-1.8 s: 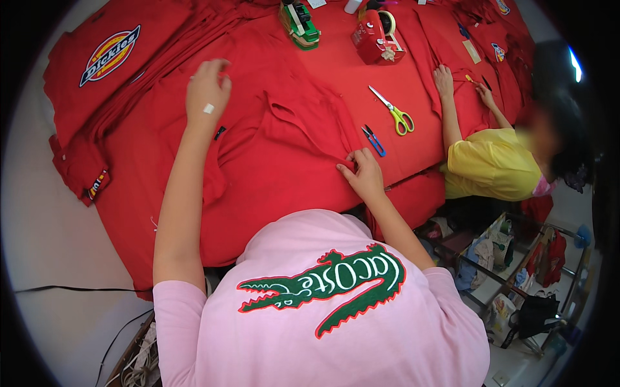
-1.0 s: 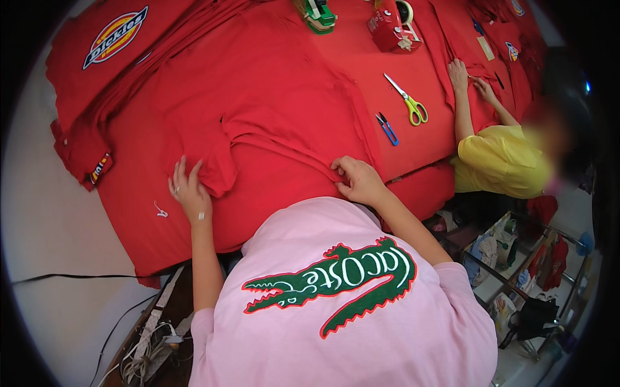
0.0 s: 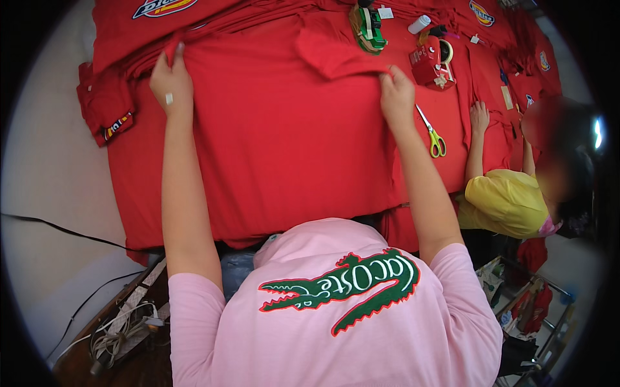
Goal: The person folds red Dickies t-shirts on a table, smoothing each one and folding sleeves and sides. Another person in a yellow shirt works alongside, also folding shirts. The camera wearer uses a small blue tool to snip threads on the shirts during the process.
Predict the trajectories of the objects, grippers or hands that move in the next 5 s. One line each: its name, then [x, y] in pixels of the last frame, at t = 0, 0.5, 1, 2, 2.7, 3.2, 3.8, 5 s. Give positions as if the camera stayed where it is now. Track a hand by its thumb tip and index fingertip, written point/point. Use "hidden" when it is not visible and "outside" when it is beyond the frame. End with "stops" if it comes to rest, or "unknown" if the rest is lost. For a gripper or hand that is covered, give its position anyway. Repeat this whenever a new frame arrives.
red Dickies t-shirt: [289, 131] [290, 132] [284, 125] [305, 141] [303, 129] [294, 145] [294, 138] [274, 124]
left hand: [186, 42]/[176, 45] [187, 113]/[185, 111] [221, 162]/[211, 161] [278, 193]/[268, 166] [268, 170]/[270, 145] [185, 159]/[195, 155] [140, 96]/[153, 85] [202, 202]/[196, 188]
right hand: [379, 71]/[379, 67] [395, 100]/[397, 95] [252, 57]/[252, 53] [397, 152]/[402, 141] [365, 117]/[373, 98] [373, 129]/[380, 126] [432, 64]/[430, 60] [382, 174]/[375, 162]

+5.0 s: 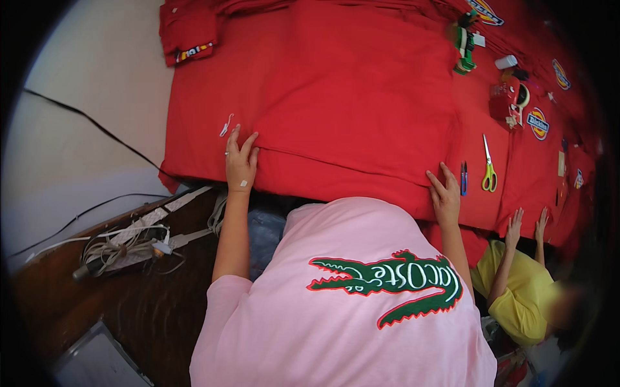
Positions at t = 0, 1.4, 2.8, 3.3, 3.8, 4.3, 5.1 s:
red Dickies t-shirt: [354, 102] [374, 79] [383, 79] [385, 75] [406, 133] [371, 178] [404, 260]
right hand: [433, 186]/[431, 172] [450, 120]/[462, 122] [385, 109]/[387, 110] [407, 98]/[405, 100] [524, 160]/[517, 136] [425, 157]/[428, 131] [480, 298]/[478, 303]

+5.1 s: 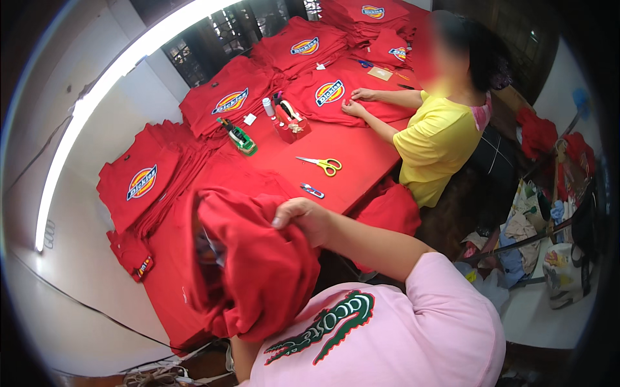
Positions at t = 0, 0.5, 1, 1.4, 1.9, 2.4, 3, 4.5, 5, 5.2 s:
red Dickies t-shirt: [254, 263] [253, 259] [184, 209] [198, 203] [215, 207] [232, 213] [256, 231] [250, 226] stops
left hand: [216, 296]/[213, 288] [193, 293]/[186, 294] [130, 287]/[109, 269] [100, 306]/[88, 309] [122, 261]/[107, 257] [216, 294]/[205, 297] [257, 308]/[240, 305] [247, 229]/[235, 215] [212, 207]/[201, 198] [218, 196]/[215, 193]
right hand: [278, 221]/[263, 225] [333, 220]/[322, 217] [303, 96]/[295, 92] [321, 27]/[308, 13] [267, 43]/[270, 42] [320, 193]/[324, 185] [346, 229]/[338, 222] [251, 235]/[240, 219] [234, 187]/[228, 173] [224, 192]/[220, 186]

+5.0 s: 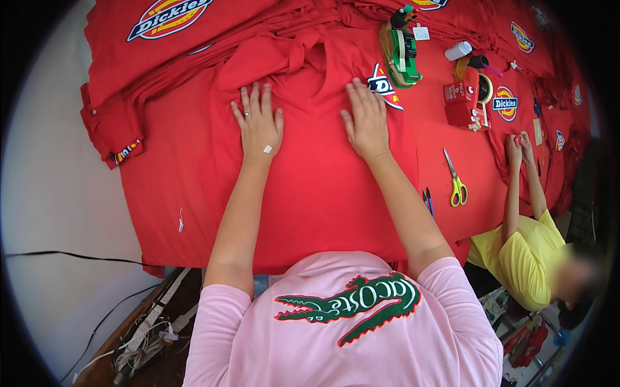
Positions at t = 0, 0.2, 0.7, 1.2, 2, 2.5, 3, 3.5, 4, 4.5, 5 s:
red Dickies t-shirt: [312, 155] [312, 155] [313, 158] [327, 156] [320, 171] [311, 171] [316, 170] stops
small blue thread snips: [427, 201] [427, 201] [427, 201] [427, 201] [337, 163] [330, 159] [335, 159] [335, 161] [340, 157] [340, 161] [386, 141]
left hand: [283, 110]/[272, 86] [306, 103]/[303, 95] [305, 105]/[304, 102] [306, 104]/[298, 96] [306, 152]/[306, 154] [299, 147]/[298, 152] [309, 145]/[302, 143] [313, 146]/[302, 143] [311, 149]/[306, 149] [313, 148]/[303, 143] [275, 110]/[269, 101]
right hand: [343, 111]/[350, 85] [320, 106]/[320, 90] [318, 107]/[318, 103] [372, 138]/[382, 123] [327, 168]/[329, 160] [323, 159]/[320, 155] [327, 165]/[331, 152] [328, 163]/[331, 149] [331, 160]/[329, 153] [332, 165]/[338, 154] [379, 139]/[385, 132]

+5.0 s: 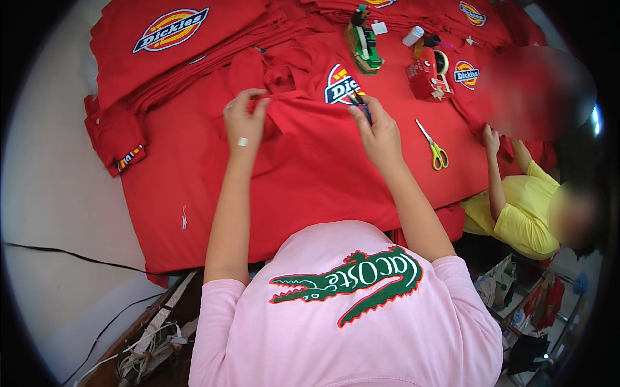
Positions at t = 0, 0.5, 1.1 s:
red Dickies t-shirt: [310, 155] [327, 155] [321, 162]
small blue thread snips: [361, 107] [398, 178] [392, 189]
left hand: [267, 100]/[261, 93] [233, 201]/[222, 196] [228, 201]/[217, 192]
right hand: [355, 108]/[360, 104] [384, 179]/[395, 176] [381, 189]/[388, 184]

